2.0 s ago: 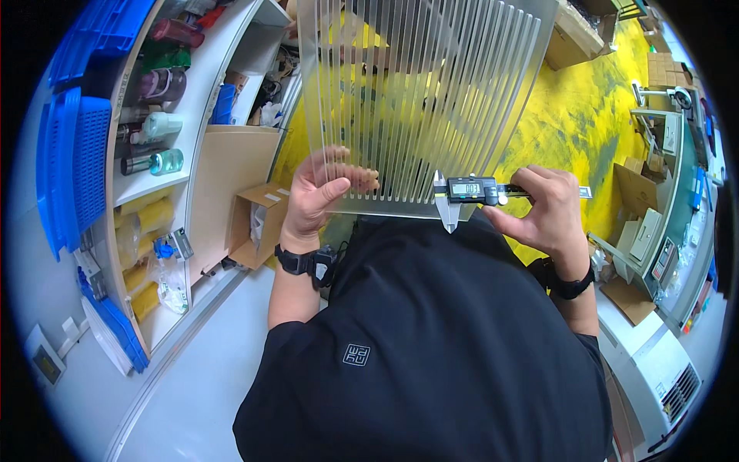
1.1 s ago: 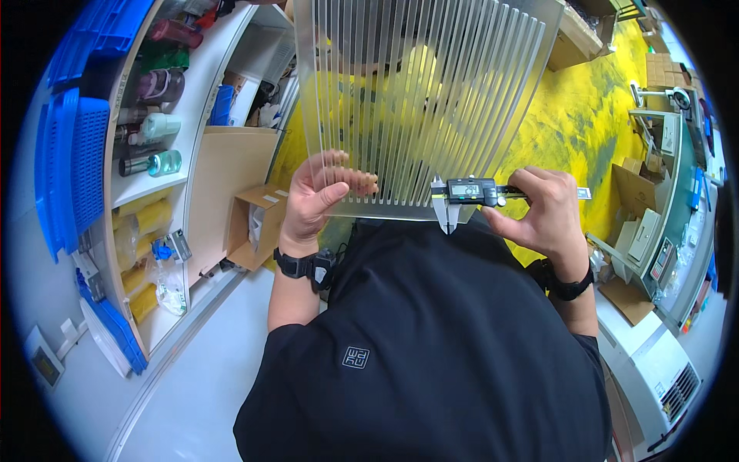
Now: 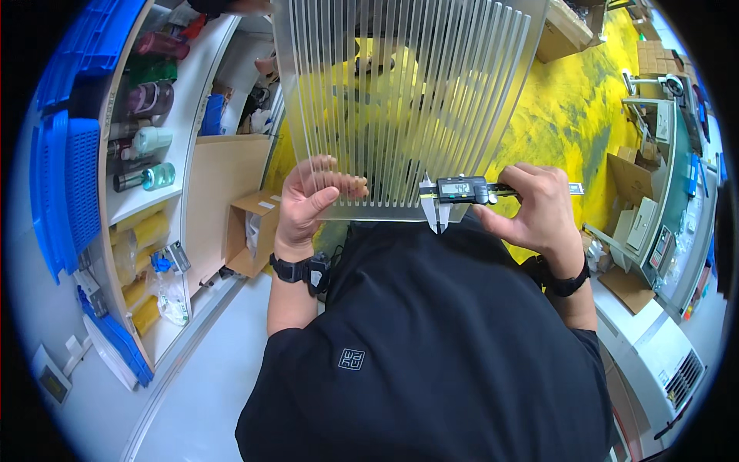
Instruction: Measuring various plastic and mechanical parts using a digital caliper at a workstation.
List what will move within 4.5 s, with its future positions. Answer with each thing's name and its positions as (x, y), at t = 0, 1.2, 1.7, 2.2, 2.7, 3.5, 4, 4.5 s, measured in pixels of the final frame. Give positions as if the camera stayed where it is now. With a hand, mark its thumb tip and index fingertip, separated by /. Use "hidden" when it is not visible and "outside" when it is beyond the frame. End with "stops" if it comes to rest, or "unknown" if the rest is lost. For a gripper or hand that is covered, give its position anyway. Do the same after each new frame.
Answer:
digital caliper: (468, 191) (470, 198) (470, 202) (470, 206) (468, 207) (464, 201) (465, 197) (469, 193)
clear plastic panel with narrow slots: (401, 104) (405, 107) (406, 105) (409, 108) (405, 106) (397, 103) (398, 102) (376, 103)

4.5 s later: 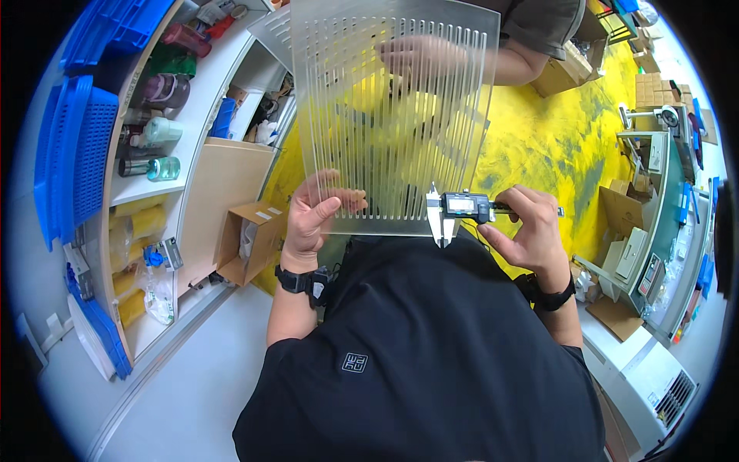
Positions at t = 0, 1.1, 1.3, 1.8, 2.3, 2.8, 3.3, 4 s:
digital caliper: (470, 207) (501, 164) (498, 155) (509, 161) (500, 194) (486, 218) (474, 195) (504, 211)
clear plastic panel with narrow slots: (390, 120) (265, 151) (297, 167) (312, 130) (285, 82) (269, 83) (272, 57) hidden
clear plastic panel with wide slots: (318, 52) (318, 52) (318, 52) (318, 52) (318, 52) (318, 52) (318, 52) outside
left hand: (337, 202)/(337, 171) (246, 218)/(246, 202) (276, 213)/(278, 203) (298, 152)/(299, 150) (275, 97)/(273, 95) (259, 93)/(260, 92) (292, 93)/(299, 93) (297, 46)/(308, 45)
right hand: (483, 228)/(504, 210) (509, 182)/(524, 183) (508, 171)/(521, 172) (514, 170)/(528, 176) (503, 202)/(512, 221) (487, 225)/(492, 248) (475, 203)/(481, 224) (505, 222)/(510, 240)

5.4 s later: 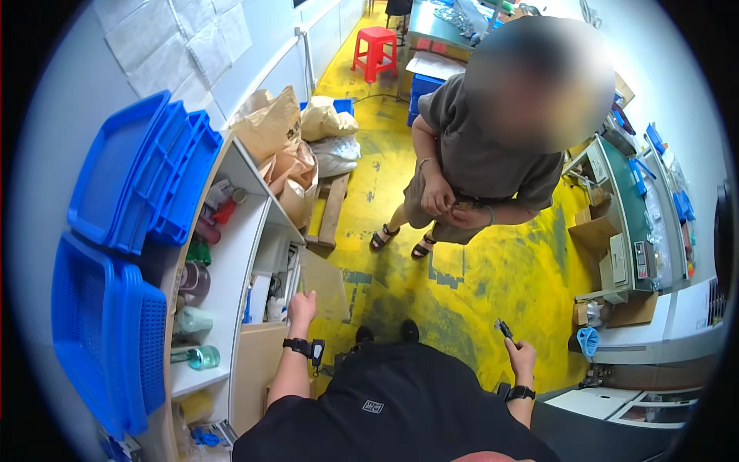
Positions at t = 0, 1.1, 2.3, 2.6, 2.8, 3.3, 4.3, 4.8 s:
digital caliper: (506, 331) (519, 238) (540, 261) (508, 247) (499, 268) (495, 298) (514, 328) (514, 323)
clear plastic panel with wide slots: (323, 285) (430, 231) (421, 254) (425, 256) (421, 284) (368, 284) (373, 271) (376, 258)
left hand: (315, 293)/(308, 299) (452, 260)/(456, 234) (356, 236)/(358, 229) (377, 269)/(377, 265) (373, 284)/(376, 285) (337, 289)/(339, 287) (349, 276)/(346, 277) (340, 266)/(341, 266)
right hand: (508, 339)/(515, 351) (490, 251)/(482, 242) (503, 258)/(504, 248) (484, 261)/(484, 262) (478, 286)/(479, 290) (494, 310)/(503, 315) (507, 346)/(512, 351) (507, 339)/(511, 344)

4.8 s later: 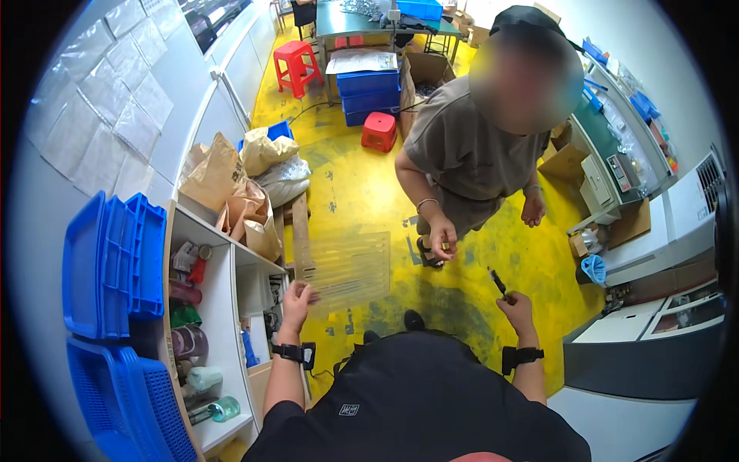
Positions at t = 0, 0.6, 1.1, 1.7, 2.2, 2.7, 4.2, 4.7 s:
digital caliper: (500, 285) (495, 298) (502, 291) (499, 298) (501, 294) (506, 280) (418, 273) (413, 281)
clear plastic panel with wide slots: (342, 268) (322, 313) (335, 297) (337, 301) (338, 295) (347, 279) (334, 235) (341, 237)
left hand: (309, 287)/(311, 287) (311, 318)/(304, 319) (319, 305)/(318, 306) (318, 304)/(317, 306) (317, 297)/(315, 301) (317, 286)/(317, 290) (351, 301)/(335, 275) (352, 305)/(337, 275)
right hand: (497, 303)/(505, 307) (497, 312)/(507, 315) (501, 310)/(509, 311) (504, 314)/(512, 313) (504, 308)/(513, 306) (507, 291)/(517, 297) (424, 282)/(445, 268) (420, 291)/(441, 277)

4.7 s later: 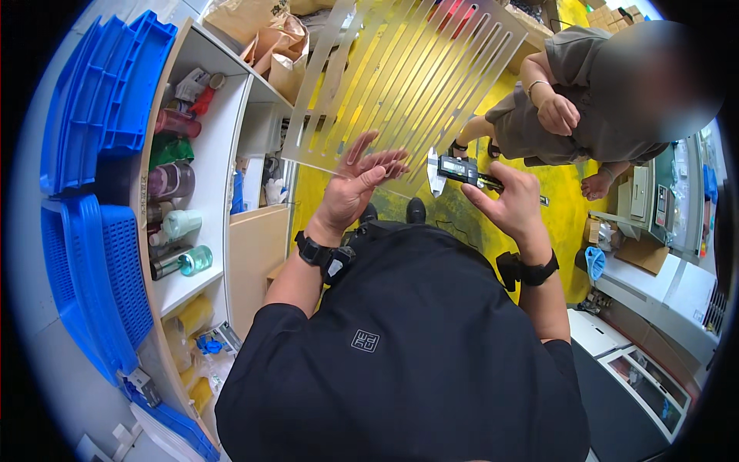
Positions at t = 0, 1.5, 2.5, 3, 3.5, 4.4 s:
clear plastic panel with wide slots: (396, 87) (404, 86) (395, 83) (406, 70) (406, 69) hidden

